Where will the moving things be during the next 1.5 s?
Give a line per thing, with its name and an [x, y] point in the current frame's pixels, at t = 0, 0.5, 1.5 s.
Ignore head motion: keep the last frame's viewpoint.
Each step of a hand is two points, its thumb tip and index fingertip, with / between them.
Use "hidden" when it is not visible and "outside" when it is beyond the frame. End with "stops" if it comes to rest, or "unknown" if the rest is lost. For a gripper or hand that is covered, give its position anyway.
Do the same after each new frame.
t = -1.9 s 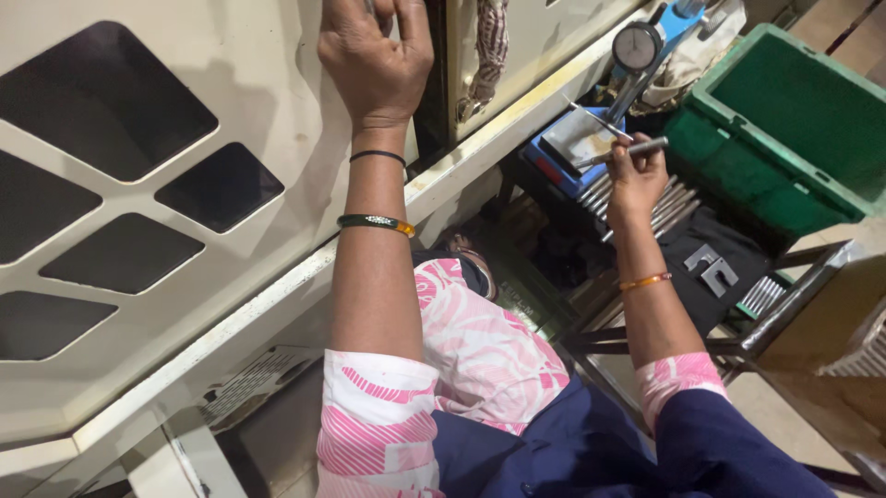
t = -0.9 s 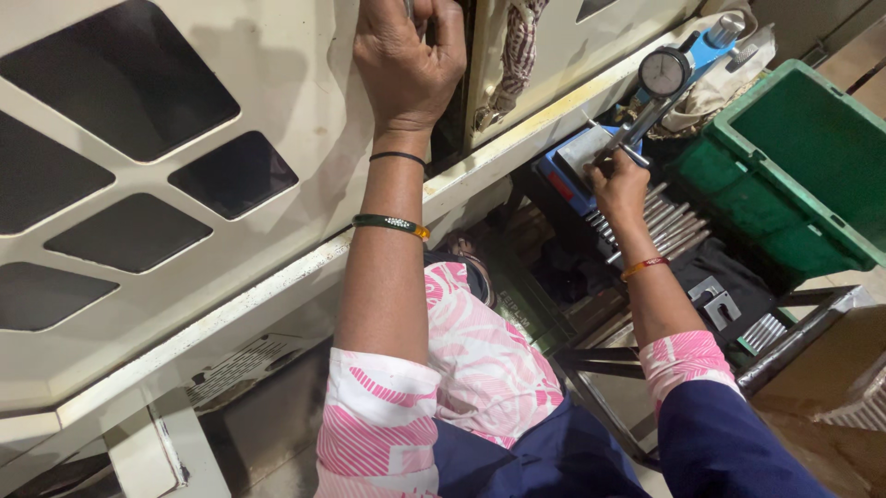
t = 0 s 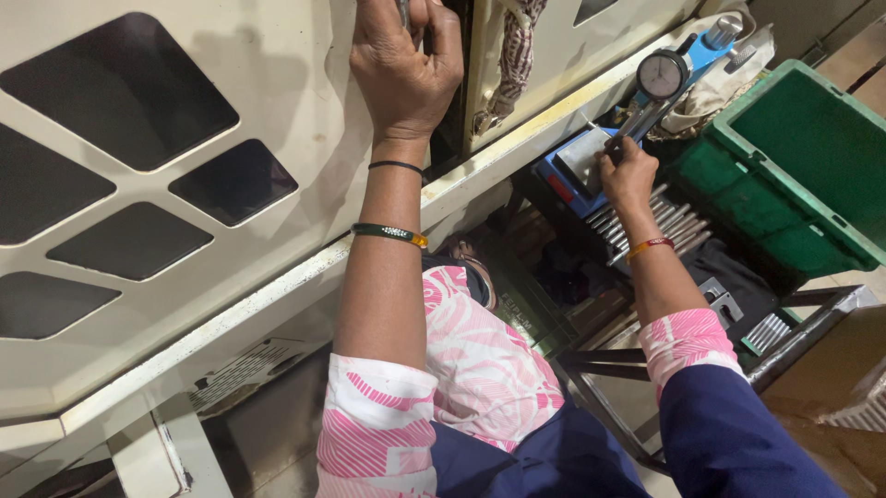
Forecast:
short steel rod: [613, 145] [613, 144] [829, 96]
short steel rod: [404, 12] [402, 12] outside
left hand: outside/[413, 3] outside outside
right hand: [601, 154]/[614, 144] [601, 152]/[614, 143] [803, 96]/[815, 89]

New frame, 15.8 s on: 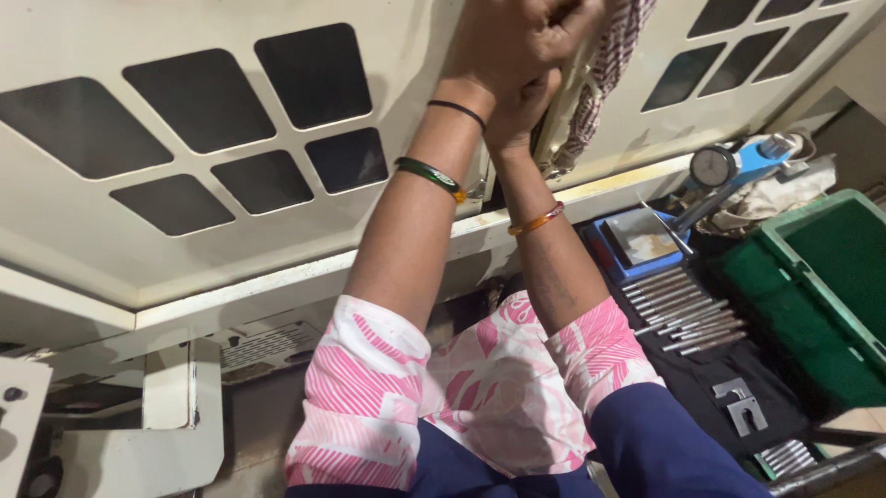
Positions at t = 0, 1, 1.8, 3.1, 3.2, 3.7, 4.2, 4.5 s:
right hand: [507, 66]/[511, 56] [530, 64]/[539, 43] [533, 61]/[546, 37] [529, 53]/[535, 32] [532, 51]/[537, 30] [540, 49]/[540, 25] [519, 50]/[530, 30] [526, 45]/[534, 25]

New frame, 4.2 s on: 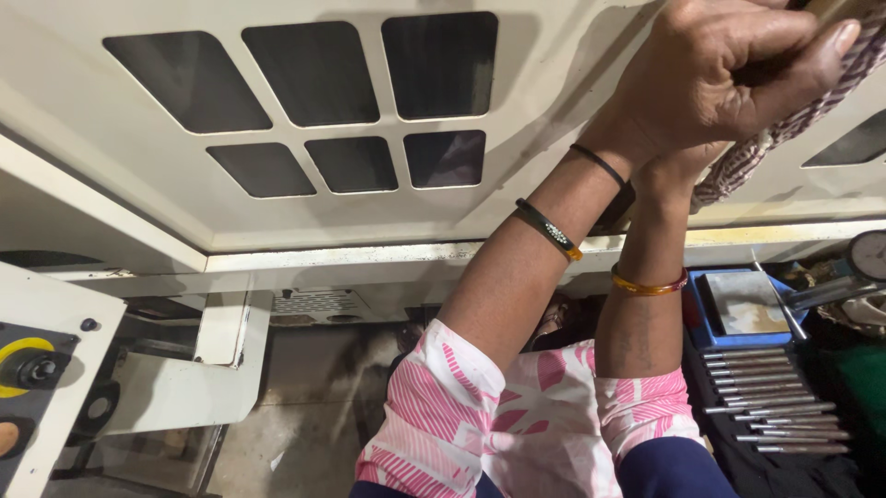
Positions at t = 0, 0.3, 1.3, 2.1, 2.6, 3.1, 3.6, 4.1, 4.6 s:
left hand: [864, 43]/[814, 65] [876, 36]/[805, 77] outside/[837, 70] outside/[835, 67] [884, 48]/[814, 82] outside/[803, 84] outside/[790, 87] outside/[788, 81] [875, 40]/[836, 62]
right hand: [682, 74]/[704, 53] [693, 71]/[711, 47] [690, 75]/[722, 50] [685, 82]/[719, 52] [688, 78]/[723, 50] [684, 79]/[714, 54] stops

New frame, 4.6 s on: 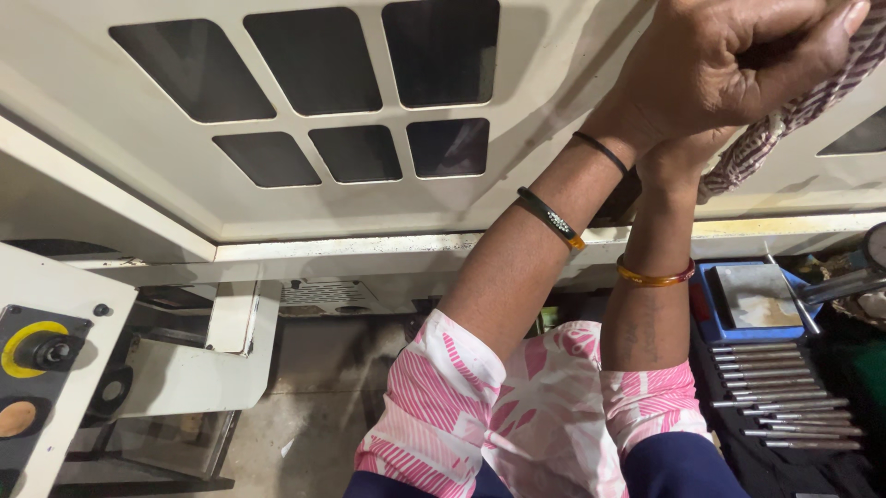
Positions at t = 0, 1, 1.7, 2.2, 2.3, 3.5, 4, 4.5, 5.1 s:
left hand: [864, 22]/[828, 46] [855, 47]/[820, 65] [854, 51]/[834, 47] [863, 36]/[834, 50] [862, 39]/[830, 51] [844, 51]/[801, 67] [847, 52]/[821, 51] [858, 49]/[813, 60] [862, 38]/[826, 60]

